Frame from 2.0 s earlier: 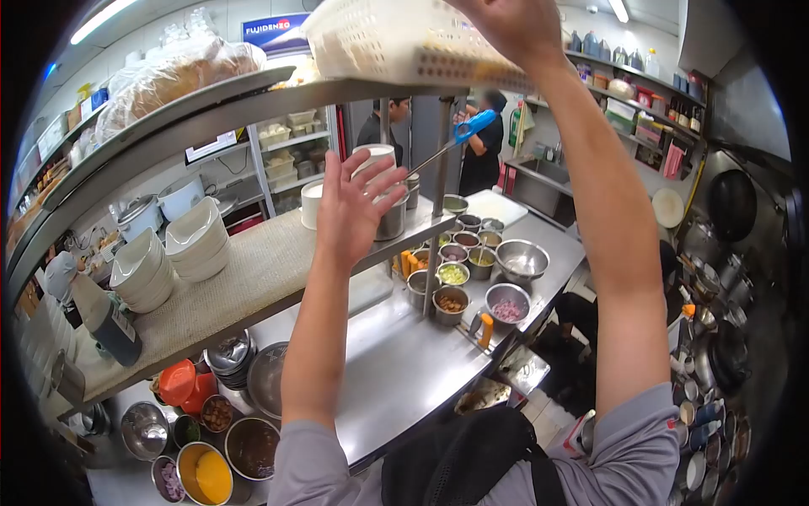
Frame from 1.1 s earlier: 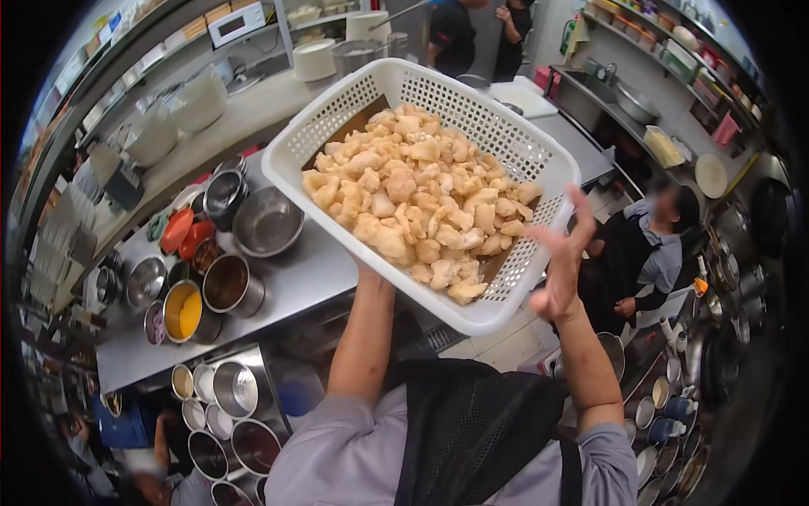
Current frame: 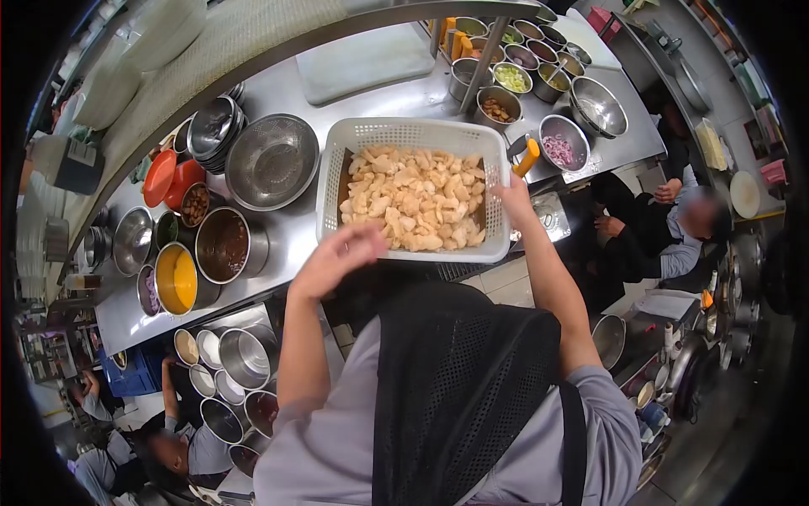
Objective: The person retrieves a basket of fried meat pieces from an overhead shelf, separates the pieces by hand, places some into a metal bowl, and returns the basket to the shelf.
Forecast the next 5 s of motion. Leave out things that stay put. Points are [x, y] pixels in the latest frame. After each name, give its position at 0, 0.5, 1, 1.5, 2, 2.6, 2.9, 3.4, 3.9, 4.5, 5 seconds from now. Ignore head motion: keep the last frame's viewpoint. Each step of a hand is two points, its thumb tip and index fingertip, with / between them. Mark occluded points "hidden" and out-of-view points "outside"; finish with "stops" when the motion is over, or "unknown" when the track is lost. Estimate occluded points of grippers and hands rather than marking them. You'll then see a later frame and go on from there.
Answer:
small handful of fried meat pieces: hidden hidden hidden hidden hidden [524, 120] [589, 77] [592, 60] [577, 88] [480, 171] hidden
left hand: [372, 247]/[377, 224] [377, 189]/[346, 161] [383, 183]/[350, 166] [377, 168]/[358, 174] [373, 183]/[356, 163] [366, 184]/[363, 167] [353, 176]/[353, 163] [346, 176]/[348, 171] stops
right hand: [495, 188]/[494, 171] [456, 192]/[476, 183] [447, 186]/[470, 178] [454, 173]/[455, 177] [434, 203]/[441, 198] [547, 122]/[545, 122] [609, 91]/[606, 89] [606, 81]/[603, 77] [591, 107]/[589, 102] [495, 167]/[492, 166] [486, 174]/[480, 172]

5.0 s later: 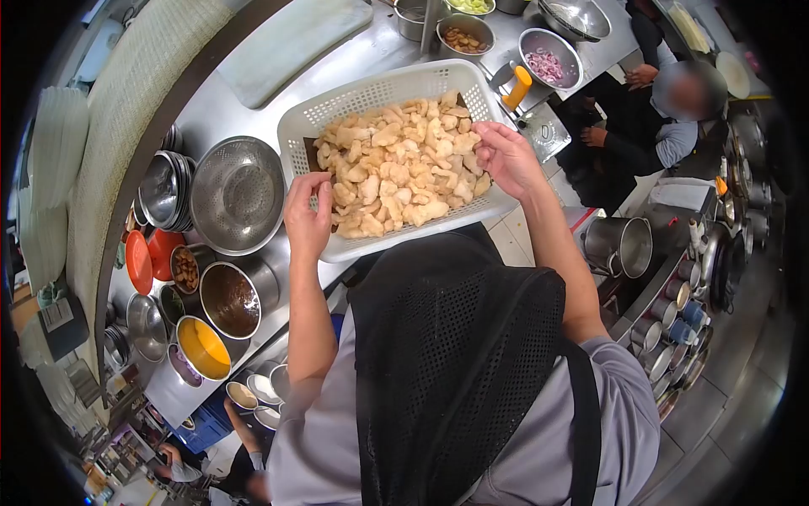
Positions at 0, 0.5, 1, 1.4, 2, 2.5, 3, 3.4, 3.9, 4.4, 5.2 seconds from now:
small handful of fried meat pieces: hidden hidden hidden hidden [506, 123] [532, 146] [535, 134] [520, 149] [545, 169] [532, 163] [534, 138]
left hand: [326, 184]/[326, 176] [326, 183]/[325, 175] [326, 184]/[326, 177] [325, 183]/[323, 176] [413, 104]/[412, 106] [414, 108]/[413, 107] [412, 93]/[413, 86] [440, 122]/[444, 116] [446, 180]/[458, 166] [461, 150]/[459, 126] [443, 111]/[437, 96]
right hand: [483, 128]/[475, 127] [461, 150]/[459, 148] [425, 154]/[424, 153] [431, 164]/[428, 159] [530, 126]/[515, 116] [551, 153]/[538, 139] [553, 141]/[541, 128] [538, 154]/[526, 142] [562, 173]/[552, 161] [551, 167]/[539, 154] [549, 143]/[538, 130]

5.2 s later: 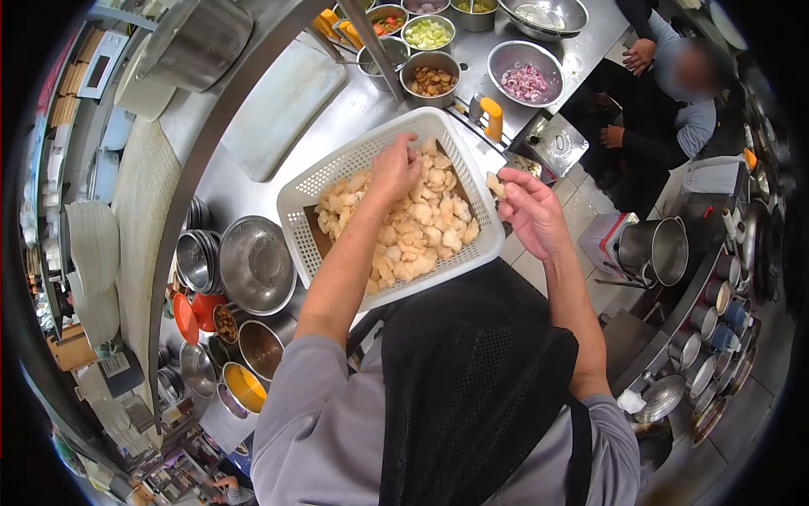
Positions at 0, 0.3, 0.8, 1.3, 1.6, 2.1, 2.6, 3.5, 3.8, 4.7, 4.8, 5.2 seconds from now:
small handful of fried meat pieces: [496, 185] [498, 160] [488, 116] [489, 108] [440, 92] [322, 162] [315, 207] [371, 192] [420, 175] [324, 195] [323, 200] [351, 199]
left hand: [420, 163]/[412, 149] [415, 159]/[411, 145] [456, 115]/[469, 103] [492, 106]/[487, 90] [439, 97]/[438, 82] [319, 164]/[316, 152] [316, 211]/[311, 192] [369, 203]/[366, 174] [417, 186]/[420, 155] [320, 198]/[323, 180] [320, 202]/[322, 185] [345, 201]/[351, 185]
right hand: [512, 187]/[500, 174] [514, 166]/[504, 152] [510, 128]/[499, 108] [507, 124]/[501, 114] [523, 158]/[518, 149] [494, 211]/[491, 197] [433, 227]/[433, 219] [444, 174]/[443, 176] [438, 176]/[442, 173] [426, 249]/[420, 239] [427, 244]/[424, 234] [425, 195]/[426, 185]

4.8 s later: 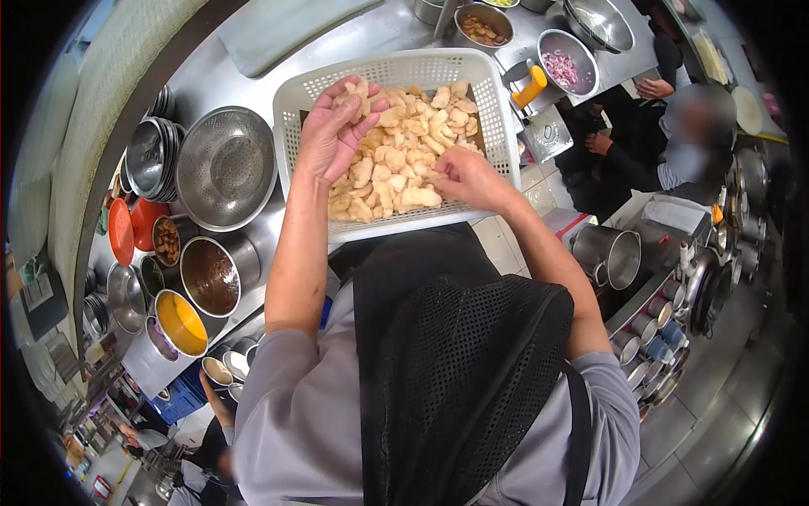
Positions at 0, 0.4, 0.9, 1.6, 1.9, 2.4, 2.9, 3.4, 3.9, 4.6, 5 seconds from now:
small handful of fried meat pieces: [355, 97] [387, 108] [412, 98] [310, 119] [291, 135] [297, 132] [299, 136] [317, 133] [326, 135] [386, 136] [389, 113]
left hand: [355, 98]/[357, 82] [383, 106]/[391, 92] [415, 93]/[423, 82] [290, 118]/[301, 108] [270, 137]/[280, 124] [277, 134]/[285, 120] [282, 135]/[290, 122] [301, 132]/[311, 120] [308, 132]/[318, 121] [373, 131]/[382, 123] [371, 105]/[381, 90]
right hand: [442, 181]/[442, 170] [470, 128]/[468, 121] [434, 102]/[434, 88] [409, 196]/[405, 175] [442, 168]/[441, 157] [367, 205]/[353, 193] [459, 148]/[460, 145] [411, 144]/[415, 138] [462, 125]/[459, 130] [440, 122]/[436, 120] [425, 106]/[418, 103]

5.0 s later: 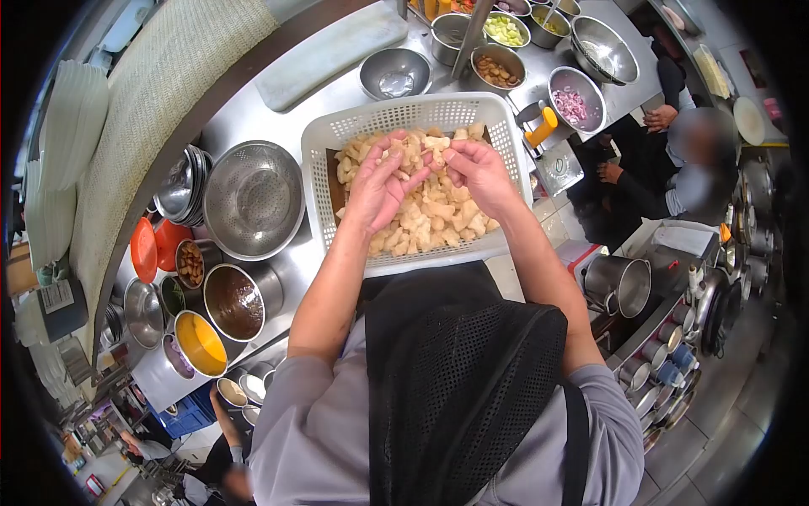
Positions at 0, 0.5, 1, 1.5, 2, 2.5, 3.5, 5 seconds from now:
small handful of fried meat pieces: [411, 154] [405, 155] [392, 75] [397, 80] stops
left hand: [398, 151]/[406, 135] [387, 146]/[396, 130] [371, 42]/[365, 46] [312, 76]/[331, 73] [361, 203]/[345, 187] [382, 191]/[347, 172] [378, 156]/[383, 167] [392, 182]/[382, 161]
right hand: [446, 152]/[440, 148] [440, 156]/[441, 144] [536, 176]/[532, 166] [560, 185]/[554, 178] [496, 192]/[500, 172] [454, 189]/[477, 164] [441, 140]/[441, 139] [467, 181]/[462, 158]

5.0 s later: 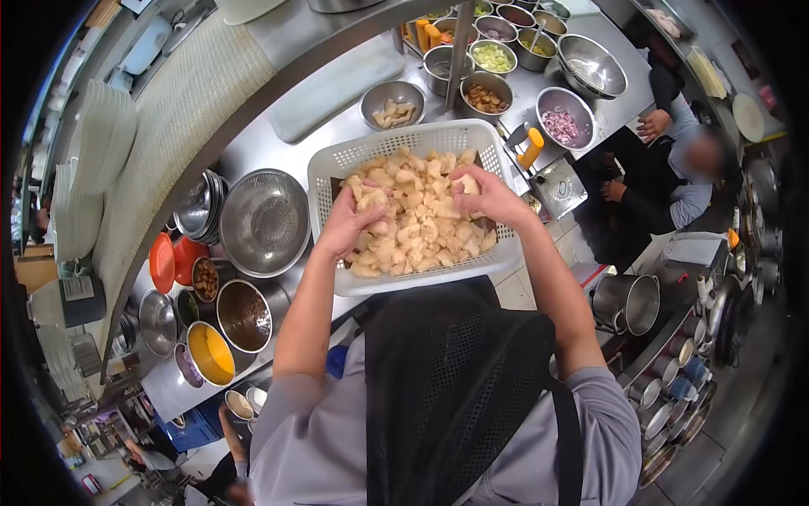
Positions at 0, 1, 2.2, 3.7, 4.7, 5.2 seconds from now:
left hand: [384, 205]/[376, 187] [415, 188]/[417, 173] [415, 238]/[412, 227] [365, 107]/[359, 106] [372, 213]/[372, 203] [387, 222]/[383, 215]
right hand: [455, 202]/[450, 181] [438, 203]/[435, 195] [451, 191]/[454, 187] [425, 108]/[432, 97] [446, 201]/[445, 194] [424, 204]/[427, 195]

